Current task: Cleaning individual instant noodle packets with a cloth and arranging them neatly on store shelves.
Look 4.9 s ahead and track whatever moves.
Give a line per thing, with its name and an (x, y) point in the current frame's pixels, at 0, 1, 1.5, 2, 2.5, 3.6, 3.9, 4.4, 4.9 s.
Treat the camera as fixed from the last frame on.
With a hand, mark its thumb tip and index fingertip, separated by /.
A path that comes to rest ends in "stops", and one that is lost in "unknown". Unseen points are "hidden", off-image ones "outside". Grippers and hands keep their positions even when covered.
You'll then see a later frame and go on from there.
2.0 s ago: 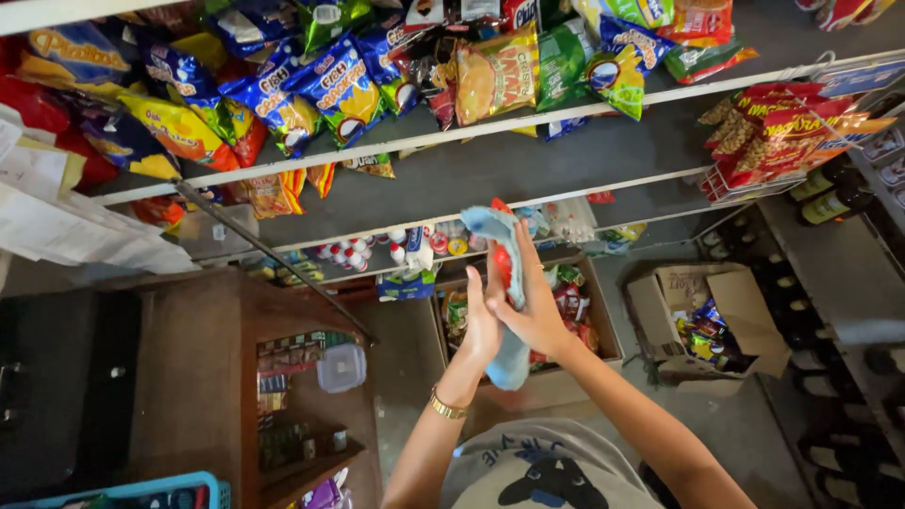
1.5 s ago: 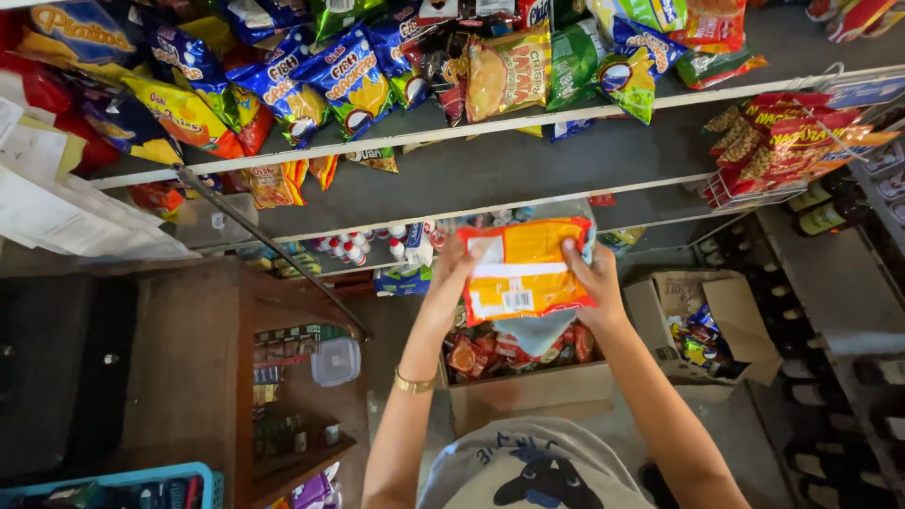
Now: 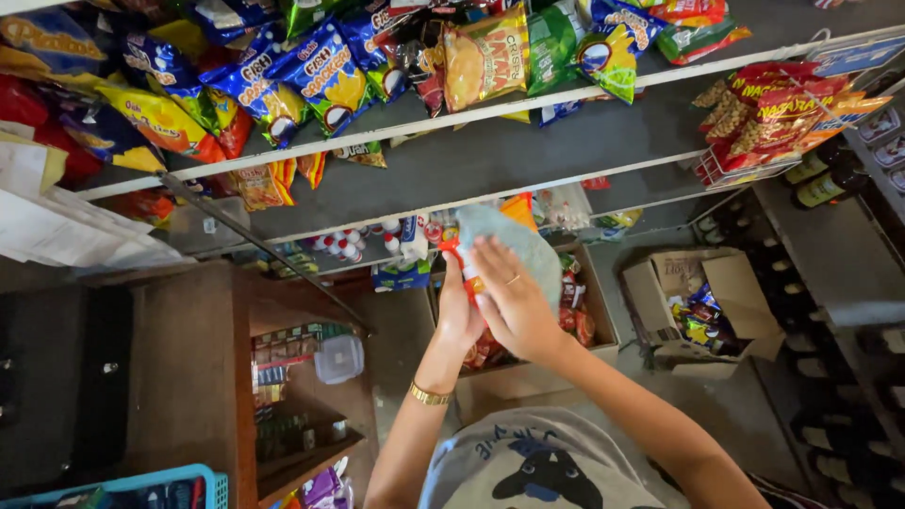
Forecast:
light blue cloth: (518, 252) (556, 270) (576, 263) (521, 258) (511, 266) (607, 237) (498, 272) (511, 242) (484, 279)
red-orange Pancit Canton noodle packet: (474, 269) (501, 279) (504, 277) (499, 263) (490, 287) (482, 262) (491, 244) (488, 265) (501, 259)
left hand: (448, 256)/(487, 240) (450, 256)/(488, 235) (438, 262)/(479, 242) (459, 270)/(475, 254) (519, 310)/(508, 267) (427, 262)/(467, 244) (444, 261)/(468, 234) (446, 258)/(476, 235) (451, 264)/(479, 249)
right hand: (488, 294)/(481, 245) (562, 224)/(553, 223) (598, 220)/(607, 212) (483, 308)/(469, 266) (536, 267)/(532, 229) (651, 257)/(635, 259) (466, 284)/(465, 232) (521, 274)/(517, 257) (497, 290)/(484, 258)

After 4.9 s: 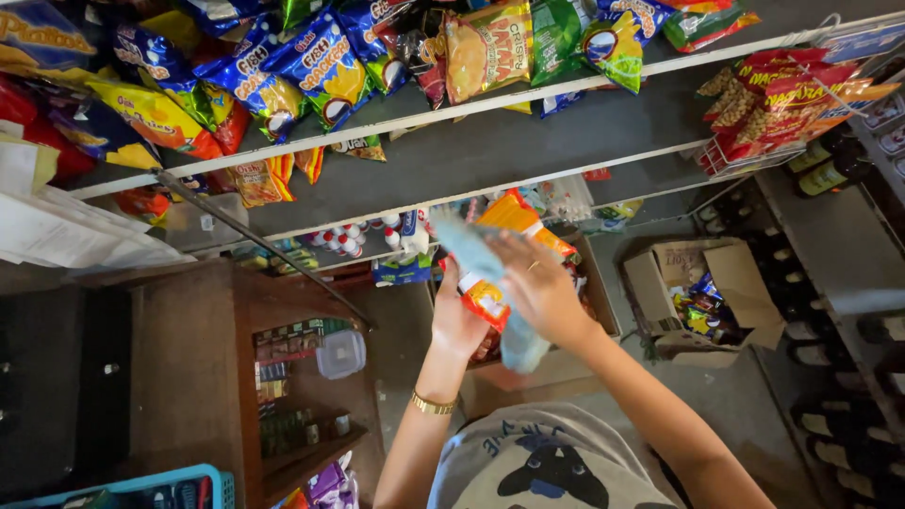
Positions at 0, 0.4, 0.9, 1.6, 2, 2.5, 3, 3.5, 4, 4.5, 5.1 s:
light blue cloth: (488, 276) (571, 255) (475, 268) (483, 267) (474, 265) (548, 211) (565, 311) (581, 314) (554, 222) (526, 255) (518, 234)
red-orange Pancit Canton noodle packet: (503, 254) (490, 259) (503, 267) (514, 272) (502, 246) (519, 261) (533, 258) (543, 262) (511, 270) (505, 276) (499, 271)
left hand: (453, 260)/(481, 244) (431, 261)/(468, 242) (457, 276)/(483, 255) (469, 272)/(501, 257) (469, 272)/(494, 257) (535, 276)/(527, 234) (479, 258)/(502, 247) (476, 254)/(505, 240) (477, 260)/(506, 241) (469, 266)/(501, 249) (460, 265)/(493, 243)
right hand: (501, 286)/(487, 254) (602, 228)/(598, 228) (492, 280)/(476, 248) (501, 281)/(491, 260) (497, 293)/(485, 274) (577, 238)/(538, 226) (568, 244)/(563, 231) (591, 240)/(590, 230) (542, 263)/(555, 209) (530, 270)/(520, 234) (534, 251)/(529, 214)

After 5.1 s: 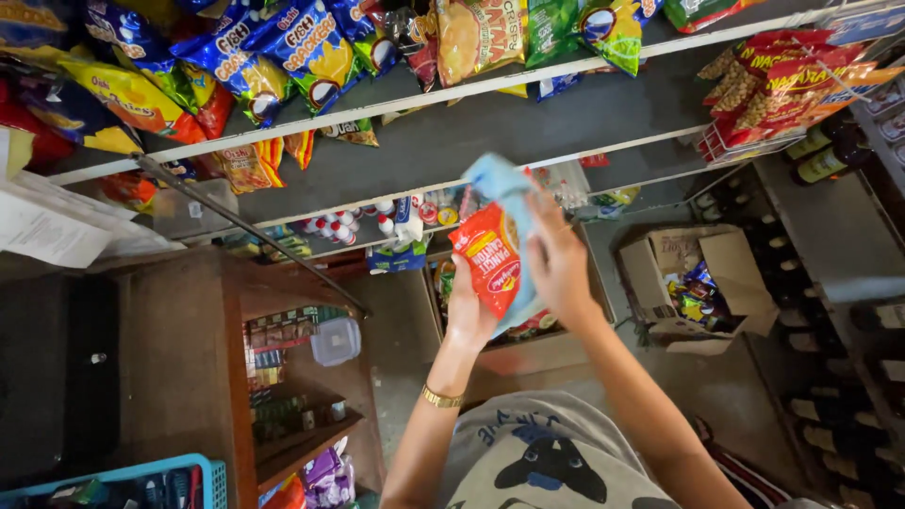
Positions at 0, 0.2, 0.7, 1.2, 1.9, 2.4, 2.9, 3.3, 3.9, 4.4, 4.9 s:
light blue cloth: (515, 219) (526, 217) (532, 260) (548, 260) (584, 228) (560, 273) (496, 226) (524, 257) (502, 235) (540, 287) (583, 266)
red-orange Pancit Canton noodle packet: (495, 257) (496, 254) (496, 254) (500, 256) (512, 284) (508, 228) (479, 251) (477, 246) (472, 250) (468, 224) (498, 219)
left hand: (455, 252)/(490, 229) (454, 253)/(489, 233) (452, 256)/(487, 238) (442, 263)/(477, 245) (503, 279)/(511, 262) (466, 248)/(480, 224) (451, 245)/(483, 221) (438, 249)/(471, 222) (430, 253)/(461, 224) (404, 240)/(436, 202) (440, 230)/(447, 232)
right hand: (531, 237)/(526, 199) (538, 228)/(535, 192) (536, 206)/(537, 173) (546, 197)/(553, 189) (588, 190)/(590, 184) (479, 266)/(483, 210) (502, 238)/(497, 197) (529, 240)/(527, 201) (520, 260)/(515, 228) (530, 244)/(528, 233) (549, 190)/(564, 185)

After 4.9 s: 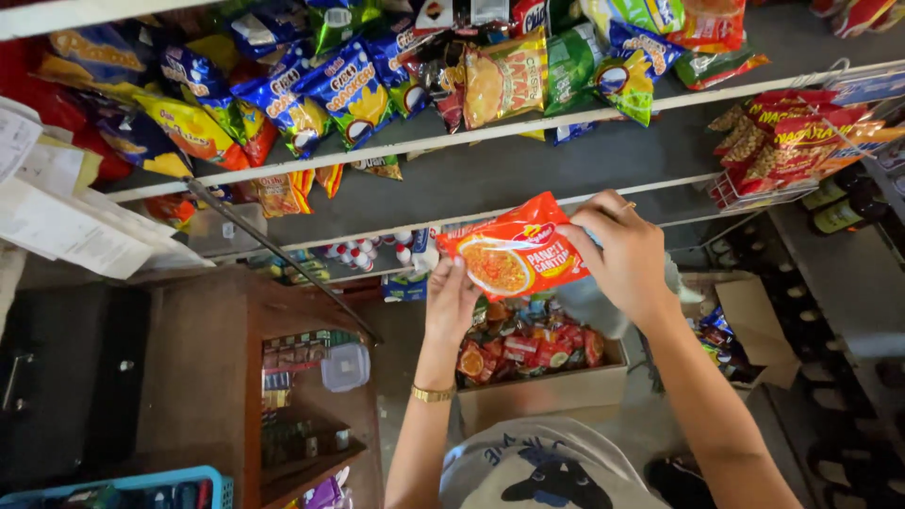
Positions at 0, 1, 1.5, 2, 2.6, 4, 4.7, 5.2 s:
light blue cloth: (594, 300) (618, 120) outside (542, 1) outside (528, 264) (557, 345) (558, 363)
red-orange Pancit Canton noodle packet: (515, 252) outside outside outside outside hidden hidden hidden
red-orange Pancit Canton noodle packet: hidden hidden hidden hidden hidden hidden (558, 314) (548, 330)
left hand: (459, 259)/(465, 262) outside outside outside outside (511, 278)/(511, 268) (524, 346)/(524, 348) (532, 333)/(532, 325)
right hand: (564, 227)/(577, 223) outside outside outside outside (533, 272)/(537, 260) (544, 349)/(560, 360) (573, 333)/(580, 324)

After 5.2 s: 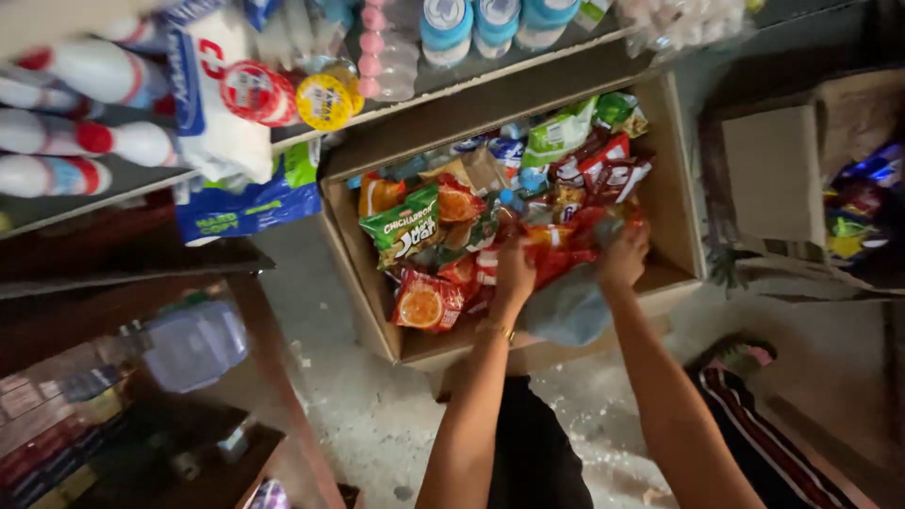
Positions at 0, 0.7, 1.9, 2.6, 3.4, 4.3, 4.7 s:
light blue cloth: (573, 300) (551, 280) hidden hidden hidden hidden hidden
red-orange Pancit Canton noodle packet: (559, 245) (495, 233) hidden hidden hidden hidden hidden
left hand: (525, 252)/(526, 235) (491, 261)/(485, 246) unknown
right hand: (607, 240)/(624, 223) (526, 259)/(525, 235) unknown

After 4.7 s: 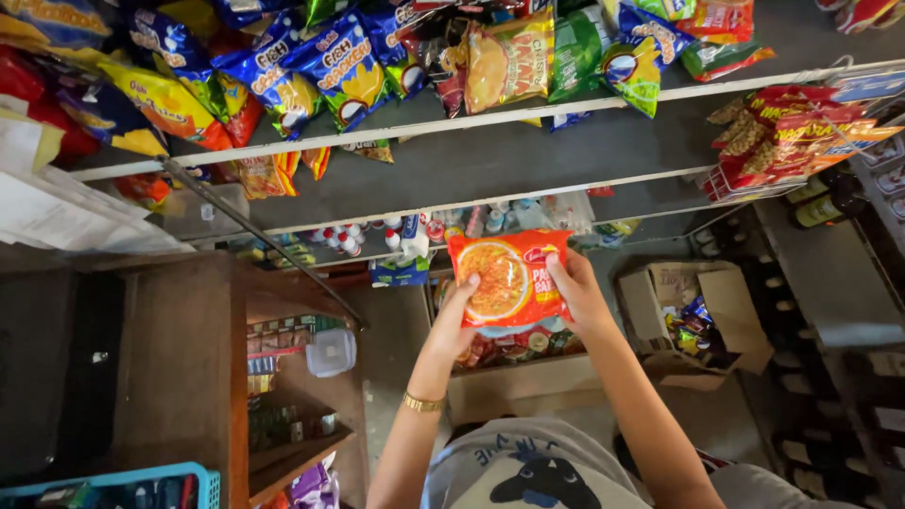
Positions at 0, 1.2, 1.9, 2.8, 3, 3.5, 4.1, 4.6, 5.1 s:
light blue cloth: (516, 329) (477, 269) (502, 250) (598, 219) (496, 256) (503, 291) (532, 285) (536, 236) (570, 293)
red-orange Pancit Canton noodle packet: (511, 279) (529, 256) (502, 281) (488, 278) (479, 277) (487, 257) (527, 243) (494, 294) (500, 292)
left hand: (469, 276)/(481, 262) (475, 279)/(494, 260) (476, 284)/(494, 261) (454, 284)/(467, 267) (449, 272)/(480, 256) (444, 269)/(474, 251) (483, 303)/(492, 274) (443, 283)/(471, 251) (435, 283)/(468, 255)
right hand: (551, 258)/(534, 251) (509, 296)/(498, 262) (524, 259)/(532, 220) (627, 233)/(613, 206) (523, 292)/(519, 245) (544, 280)/(525, 249) (483, 330)/(470, 288) (548, 250)/(534, 251) (595, 229)/(575, 249)

